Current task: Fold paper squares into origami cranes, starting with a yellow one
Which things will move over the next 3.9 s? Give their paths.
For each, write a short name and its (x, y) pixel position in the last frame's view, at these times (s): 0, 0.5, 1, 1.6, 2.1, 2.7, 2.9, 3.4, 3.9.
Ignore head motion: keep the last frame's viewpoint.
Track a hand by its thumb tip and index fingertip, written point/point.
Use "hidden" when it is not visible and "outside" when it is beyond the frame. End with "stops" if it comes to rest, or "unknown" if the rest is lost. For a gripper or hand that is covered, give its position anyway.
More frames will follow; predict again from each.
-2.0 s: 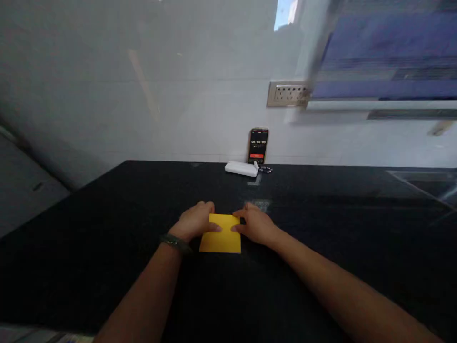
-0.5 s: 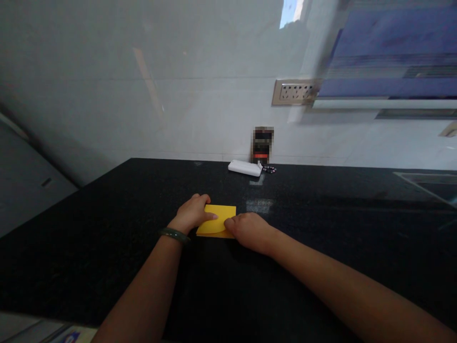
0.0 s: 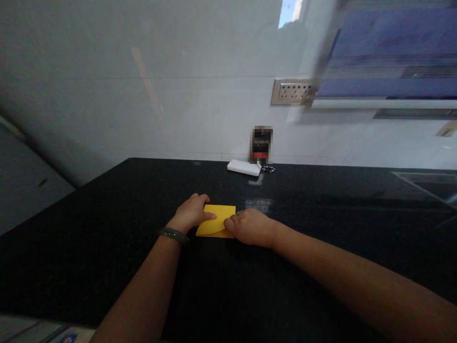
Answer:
yellow paper square: (216, 220) (217, 221) (217, 212) (286, 204) (280, 227) (288, 231) (287, 229) stops
left hand: (214, 216)/(209, 203) (215, 214)/(209, 203) (214, 197)/(206, 197) (257, 194)/(268, 212) (276, 209)/(281, 205) (288, 214)/(291, 217) (295, 233)/(286, 221) (286, 221)/(281, 221) (287, 222)/(281, 224)
right hand: (231, 229)/(230, 228) (232, 226)/(230, 228) (229, 216)/(230, 218) (309, 211)/(302, 209) (308, 242)/(302, 240) (300, 226)/(302, 228) (300, 225)/(305, 229) (304, 219)/(306, 226) (301, 221)/(300, 225)

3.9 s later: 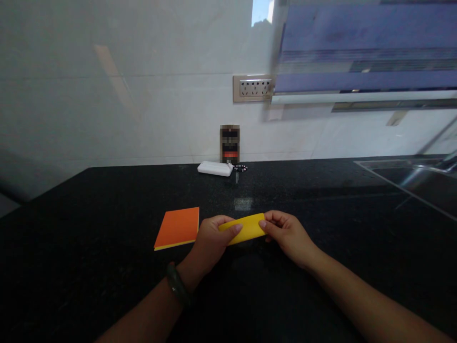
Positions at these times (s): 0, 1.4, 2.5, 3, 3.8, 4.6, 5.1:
yellow paper square: (244, 229) (244, 240) (247, 233) (253, 231) (251, 242) (245, 247) (239, 231)
left hand: (243, 225)/(241, 227) (245, 230)/(247, 236) (245, 225)/(248, 234) (249, 230)/(241, 212) (233, 217)/(236, 216) (237, 220)/(235, 225) (240, 222)/(248, 226)
right hand: (258, 222)/(259, 226) (255, 226)/(263, 235) (250, 231)/(253, 236) (260, 223)/(259, 228) (260, 235)/(257, 239) (259, 245)/(244, 236) (256, 248)/(245, 247)

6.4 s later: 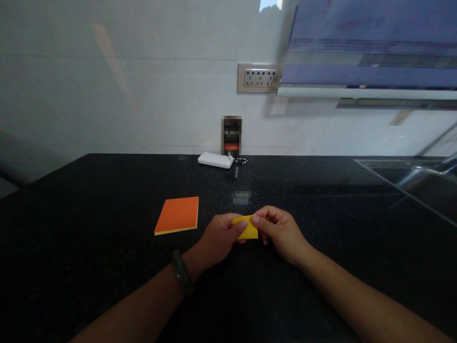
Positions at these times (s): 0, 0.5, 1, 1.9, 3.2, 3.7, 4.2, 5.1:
yellow paper square: (247, 228) (251, 238) (245, 228) (243, 230) (251, 232) (248, 228) (245, 220) (243, 227)
left hand: (250, 222)/(253, 228) (250, 228)/(251, 238) (244, 220)/(247, 226) (242, 217)/(245, 223) (249, 222)/(251, 229) (246, 219)/(248, 225) (241, 213)/(242, 222) (243, 211)/(246, 219)
right hand: (252, 218)/(255, 222) (251, 225)/(254, 230) (251, 221)/(254, 228) (249, 223)/(251, 231) (254, 216)/(257, 228) (251, 219)/(253, 233) (256, 214)/(256, 223) (251, 216)/(253, 227)

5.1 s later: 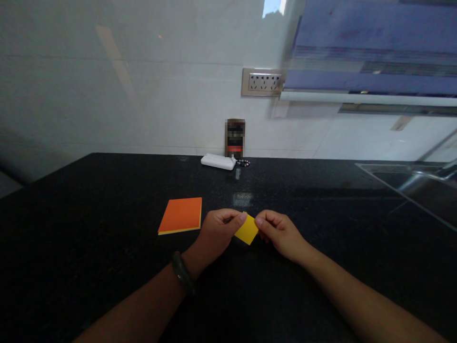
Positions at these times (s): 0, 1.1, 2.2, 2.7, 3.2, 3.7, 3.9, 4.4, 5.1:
yellow paper square: (247, 229) (242, 231) (250, 237) (245, 240) (242, 238) stops
left hand: (247, 213)/(250, 221) (243, 221)/(246, 223) (250, 227)/(252, 233) (249, 225)/(251, 234) (248, 225)/(249, 229) (247, 224)/(250, 230) (246, 223)/(249, 227) stops
right hand: (255, 218)/(256, 229) (258, 228)/(252, 213) (255, 223)/(255, 222) (258, 227)/(245, 221) (259, 235)/(242, 224) (260, 227)/(248, 220) (261, 231)/(247, 227) (261, 230)/(246, 225) (260, 236)/(244, 232)

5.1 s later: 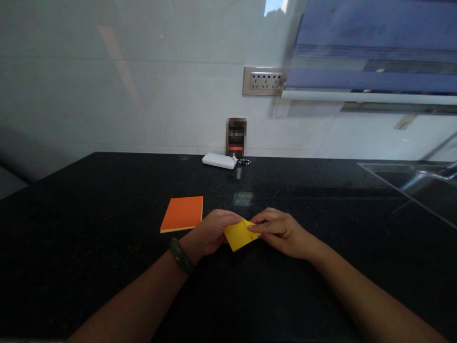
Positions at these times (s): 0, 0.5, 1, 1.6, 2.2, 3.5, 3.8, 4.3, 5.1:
yellow paper square: (241, 234) (242, 235) (242, 236) (242, 235) (243, 236) (246, 227) (243, 222) (247, 235) (246, 211)
left hand: (245, 220)/(248, 224) (249, 221)/(246, 226) (250, 222)/(248, 228) (252, 227)/(248, 226) (250, 219)/(249, 227) (248, 214)/(247, 219) (244, 210)/(242, 215) (251, 218)/(249, 225) (245, 208)/(249, 217)
right hand: (261, 234)/(244, 230) (255, 225)/(249, 221) (251, 230)/(254, 236) (250, 229)/(255, 237) (252, 230)/(258, 236) (252, 221)/(256, 226) (263, 207)/(263, 212) (254, 220)/(256, 225) (261, 227)/(251, 222)

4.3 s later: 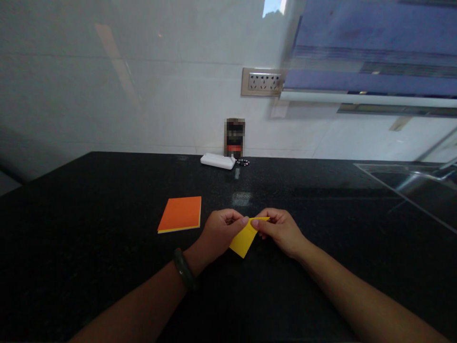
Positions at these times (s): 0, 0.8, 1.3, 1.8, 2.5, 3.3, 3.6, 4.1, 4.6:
yellow paper square: (246, 235) (245, 212) (251, 230) (252, 225) (242, 229) (240, 230) (243, 229) (248, 228) (243, 227)
left hand: (250, 219)/(248, 225) (243, 208)/(248, 218) (252, 228)/(253, 231) (249, 221)/(251, 225) (243, 218)/(248, 221) (242, 213)/(241, 222) (245, 215)/(243, 220) (247, 219)/(250, 225) (243, 214)/(244, 217)
right hand: (252, 221)/(254, 226) (260, 227)/(249, 222) (255, 217)/(255, 214) (258, 214)/(259, 216) (258, 228)/(244, 223) (255, 234)/(239, 226) (252, 237)/(243, 217) (248, 227)/(251, 230) (256, 218)/(255, 230)

